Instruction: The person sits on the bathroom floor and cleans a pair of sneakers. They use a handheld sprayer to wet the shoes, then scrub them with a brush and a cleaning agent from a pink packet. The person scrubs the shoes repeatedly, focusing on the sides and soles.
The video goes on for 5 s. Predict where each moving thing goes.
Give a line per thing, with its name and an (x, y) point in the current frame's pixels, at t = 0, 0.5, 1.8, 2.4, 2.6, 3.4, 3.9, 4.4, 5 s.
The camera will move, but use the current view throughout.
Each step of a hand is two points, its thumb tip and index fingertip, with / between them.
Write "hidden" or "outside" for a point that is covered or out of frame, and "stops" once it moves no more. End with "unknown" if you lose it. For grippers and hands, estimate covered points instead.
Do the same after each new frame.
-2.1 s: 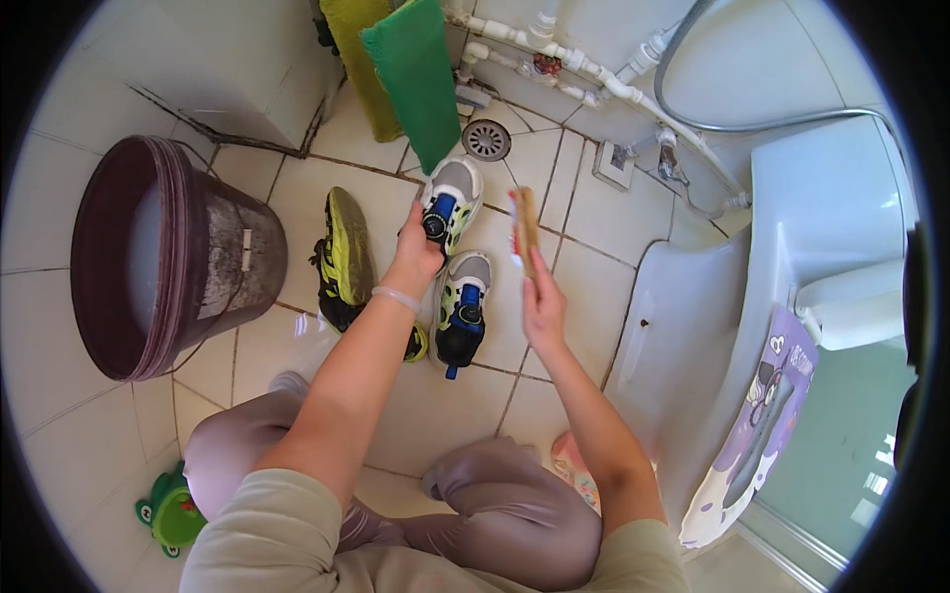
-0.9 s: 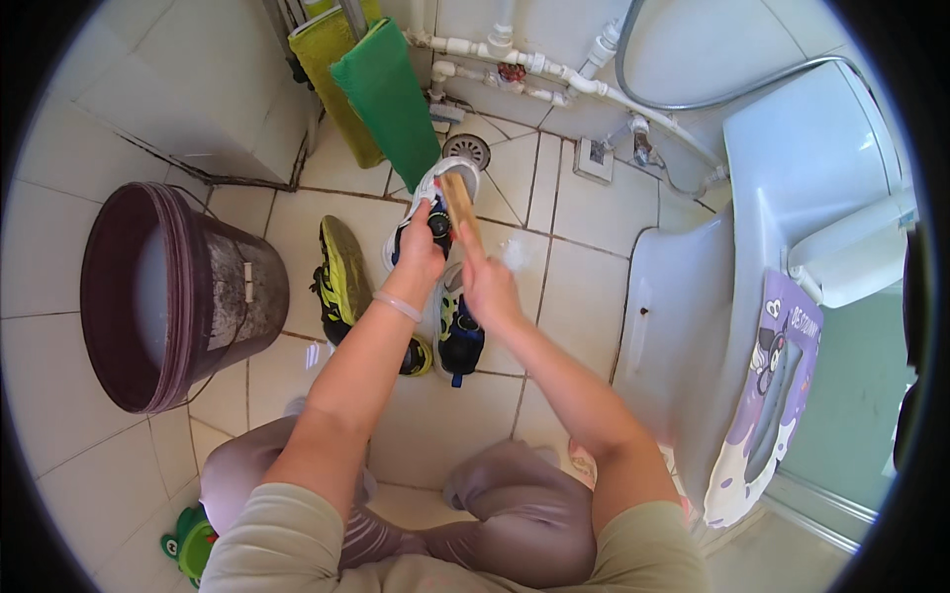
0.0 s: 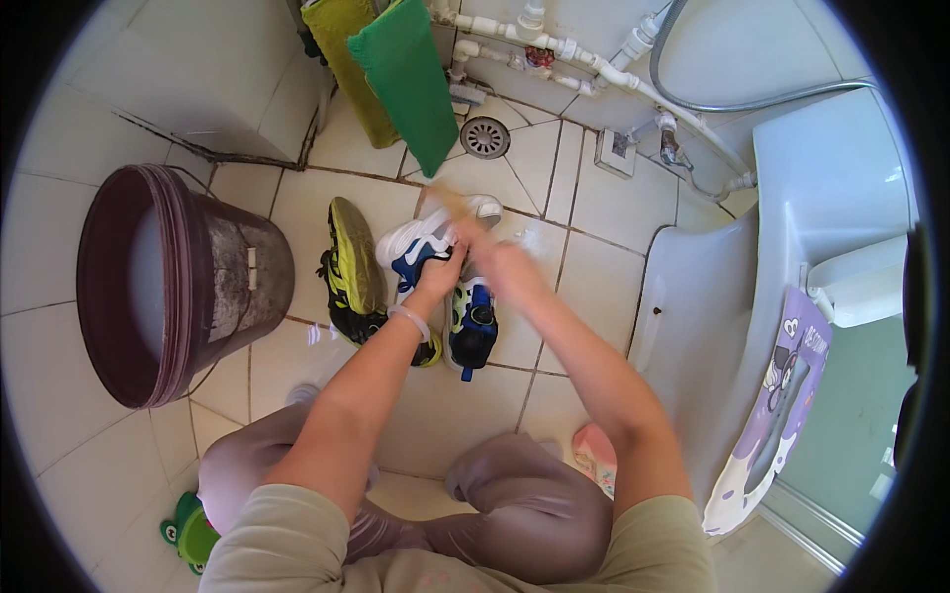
white and blue sneaker: (430, 237) (430, 232) (439, 232) (441, 239) (448, 239) (419, 218) (442, 225) (459, 233) (459, 236)
wooden scrub brush with red and white bristles: (460, 218) (531, 235) (502, 191) (469, 203) (503, 198) (438, 233) (475, 213) (536, 258) (139, 253)
left hand: (464, 247)/(452, 256) (450, 234)/(445, 235) (451, 213)/(463, 224) (423, 214)/(447, 215) (425, 216)/(451, 213) (423, 216)/(415, 220) (426, 214)/(428, 217) (447, 222)/(446, 223) (491, 223)/(479, 222)
right hand: (475, 251)/(464, 221) (542, 267)/(539, 236) (499, 231)/(489, 194) (471, 241)/(465, 210) (498, 228)/(492, 205) (452, 257)/(448, 224) (468, 258)/(468, 224) (532, 286)/(539, 256) (171, 255)/(167, 223)

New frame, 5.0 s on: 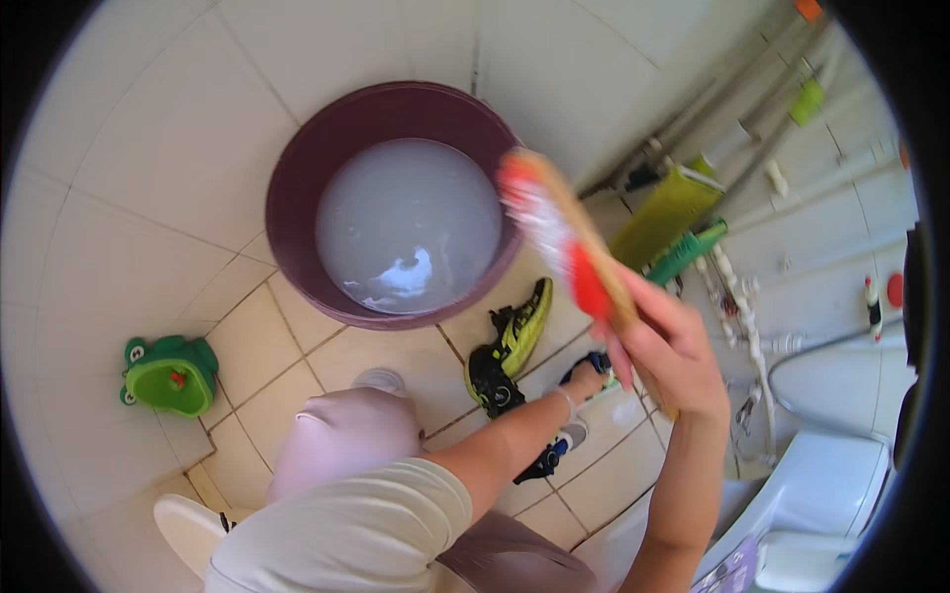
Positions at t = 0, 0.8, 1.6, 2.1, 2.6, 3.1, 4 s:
white and blue sneaker: (594, 371) (613, 374) (600, 363) stops
wooden scrub brush with red and white bristles: (572, 252) (470, 183) (600, 384) (633, 432) (636, 437) (627, 377) (601, 387)
left hand: (622, 382)/(612, 373) (627, 381)/(613, 382) (591, 348)/(602, 353) (594, 352)/(602, 354) (594, 350)/(602, 353) (598, 357)/(611, 362) (592, 346)/(606, 358)
right hand: (642, 327)/(617, 276) (514, 212)/(491, 196) (592, 403)/(610, 379) (622, 438)/(638, 427) (632, 442)/(640, 433) (612, 402)/(631, 383) (589, 408)/(607, 384)

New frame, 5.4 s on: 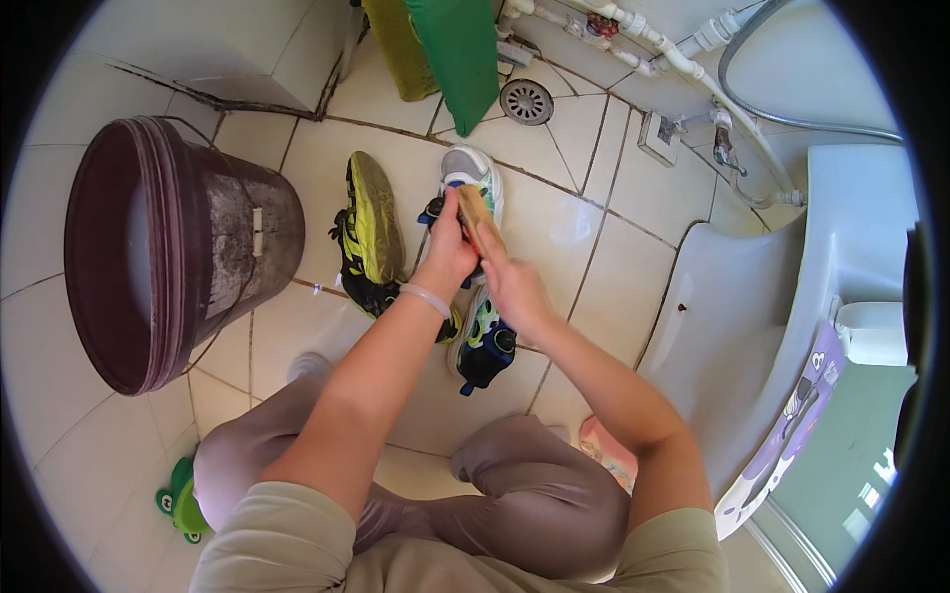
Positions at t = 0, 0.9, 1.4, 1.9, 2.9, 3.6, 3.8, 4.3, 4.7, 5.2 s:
white and blue sneaker: (468, 205) (471, 200) (467, 203) (476, 225) (475, 210) (474, 217) (474, 211) (498, 216) (492, 217) (496, 225)
wooden scrub brush with red and white bristles: (479, 224) (491, 164) (473, 211) (492, 223) (547, 168) (524, 169) (496, 206) (524, 171) (501, 194) (533, 201)
left hand: (454, 190)/(477, 190) (440, 180)/(477, 176) (448, 182)/(474, 183) (443, 198)/(483, 194) (495, 203)/(495, 209) (500, 217)/(503, 217) (453, 179)/(489, 182) (462, 183)/(503, 180) (468, 183)/(503, 185) (469, 184)/(509, 189)
right hand: (488, 256)/(486, 214) (487, 197)/(494, 165) (481, 231)/(484, 195) (502, 257)/(498, 222) (537, 200)/(547, 165) (518, 214)/(521, 177) (503, 237)/(504, 202) (517, 208)/(520, 174) (514, 222)/(511, 191) (538, 231)/(539, 195)

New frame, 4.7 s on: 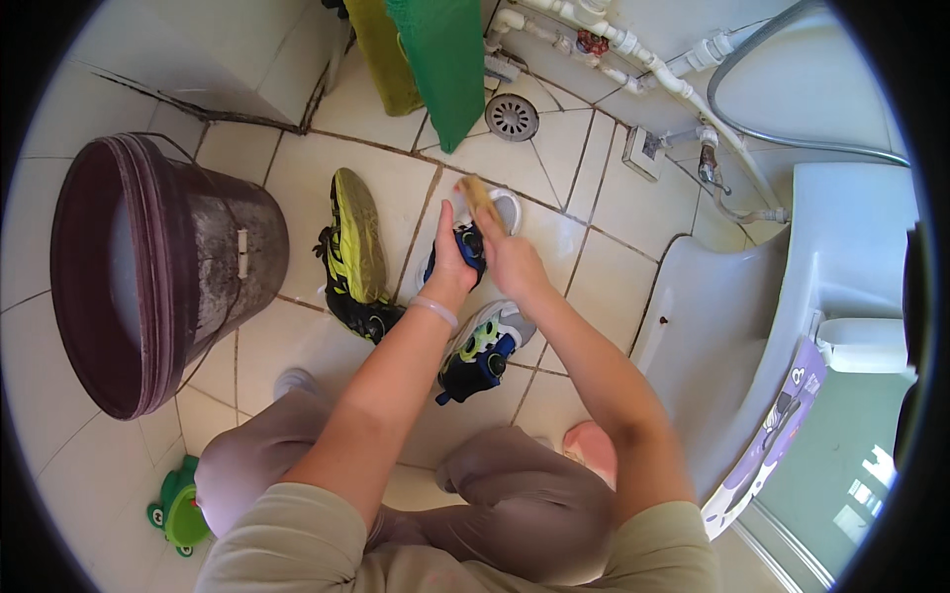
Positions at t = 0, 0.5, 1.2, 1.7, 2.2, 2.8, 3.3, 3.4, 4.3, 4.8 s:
white and blue sneaker: (475, 234) (479, 243) (477, 236) (478, 246) (473, 244) (491, 260) (489, 262) (492, 258) (485, 251) (479, 260)
wooden scrub brush with red and white bristles: (484, 212) (516, 218) (490, 230) (497, 205) (516, 251) (459, 243) (539, 254) (512, 240) (557, 268) (492, 226)
left hand: (451, 200)/(486, 202) (452, 202)/(492, 206) (454, 205)/(480, 207) (465, 204)/(493, 211) (507, 256)/(506, 249) (510, 286)/(506, 270) (474, 231)/(503, 242) (474, 230)/(503, 237) (483, 231)/(480, 237) (478, 236)/(479, 240)
right hand: (497, 240)/(494, 208) (520, 249)/(522, 213) (493, 261)/(493, 227) (502, 241)/(499, 209) (534, 269)/(522, 243) (481, 280)/(469, 248) (538, 283)/(539, 252) (508, 267)/(509, 236) (562, 296)/(559, 263) (504, 260)/(489, 231)

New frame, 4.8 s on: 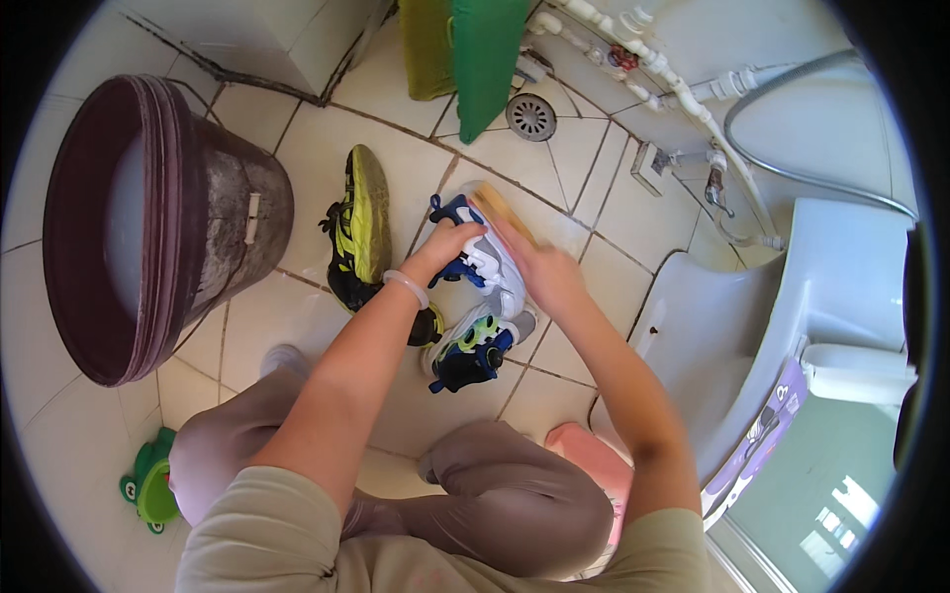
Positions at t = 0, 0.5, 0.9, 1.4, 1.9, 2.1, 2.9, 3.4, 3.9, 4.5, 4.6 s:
white and blue sneaker: (482, 252) (479, 251) (481, 255) (478, 253) (481, 249) (489, 246) (518, 213) (504, 226) (491, 225) (493, 237) (491, 235)
wooden scrub brush with red and white bristles: (502, 219) (508, 240) (492, 215) (509, 229) (498, 231) (547, 282) (522, 209) (515, 223) (521, 217) (512, 236) (523, 235)
left hand: (484, 228)/(483, 233) (487, 228)/(486, 235) (483, 233)/(484, 237) (477, 230)/(477, 235) (477, 218)/(486, 226) (470, 202)/(491, 214) (482, 200)/(507, 202) (491, 201)/(511, 207) (489, 198)/(510, 202) (475, 196)/(505, 206) (481, 196)/(510, 205)
right hand: (510, 254)/(498, 224) (517, 266)/(507, 234) (508, 254)/(496, 222) (518, 265)/(514, 233) (515, 272)/(507, 240) (550, 315)/(550, 281) (519, 244)/(523, 213) (523, 248)/(529, 217) (525, 241)/(530, 215) (517, 253)/(520, 225) (529, 257)/(534, 229)

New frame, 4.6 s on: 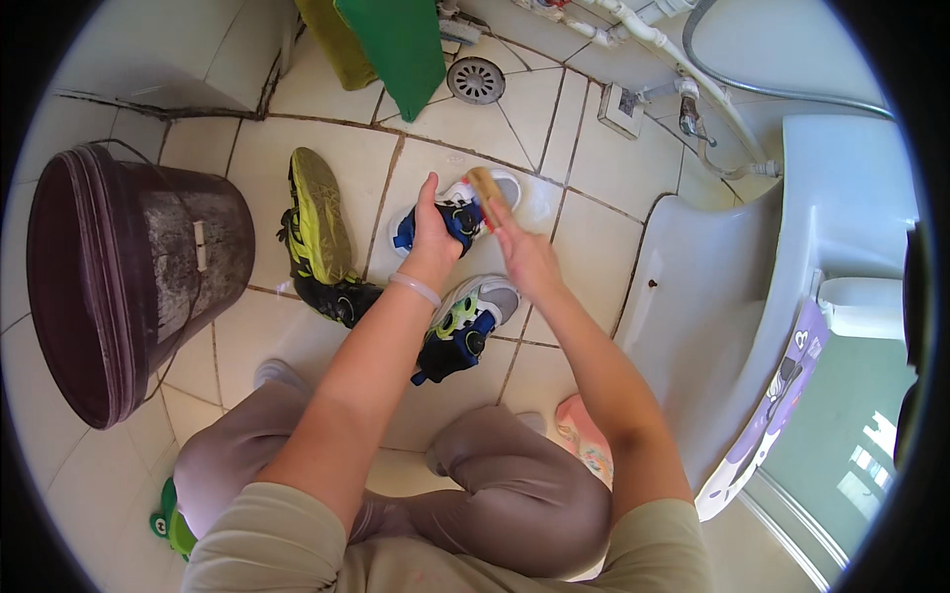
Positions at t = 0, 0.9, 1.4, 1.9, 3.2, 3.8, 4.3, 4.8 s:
white and blue sneaker: (457, 211) (460, 189) (465, 190) (453, 189) (455, 200) (456, 195) (435, 197) (445, 180)
wooden scrub brush with red and white bristles: (491, 205) (478, 200) (501, 170) (478, 206) (479, 149) (498, 195) (517, 177) (480, 170)
left hand: (438, 171)/(473, 176) (432, 176)/(454, 173) (433, 173)/(466, 173) (423, 176)/(454, 173) (439, 174)/(457, 175) (436, 173)/(456, 174) (432, 193)/(439, 192) (413, 163)/(448, 155)
right hand: (502, 227)/(502, 196) (481, 224)/(489, 190) (491, 196)/(505, 167) (477, 221)/(490, 190) (474, 184)/(474, 153) (501, 201)/(505, 172) (514, 188)/(527, 162) (470, 197)/(474, 168)

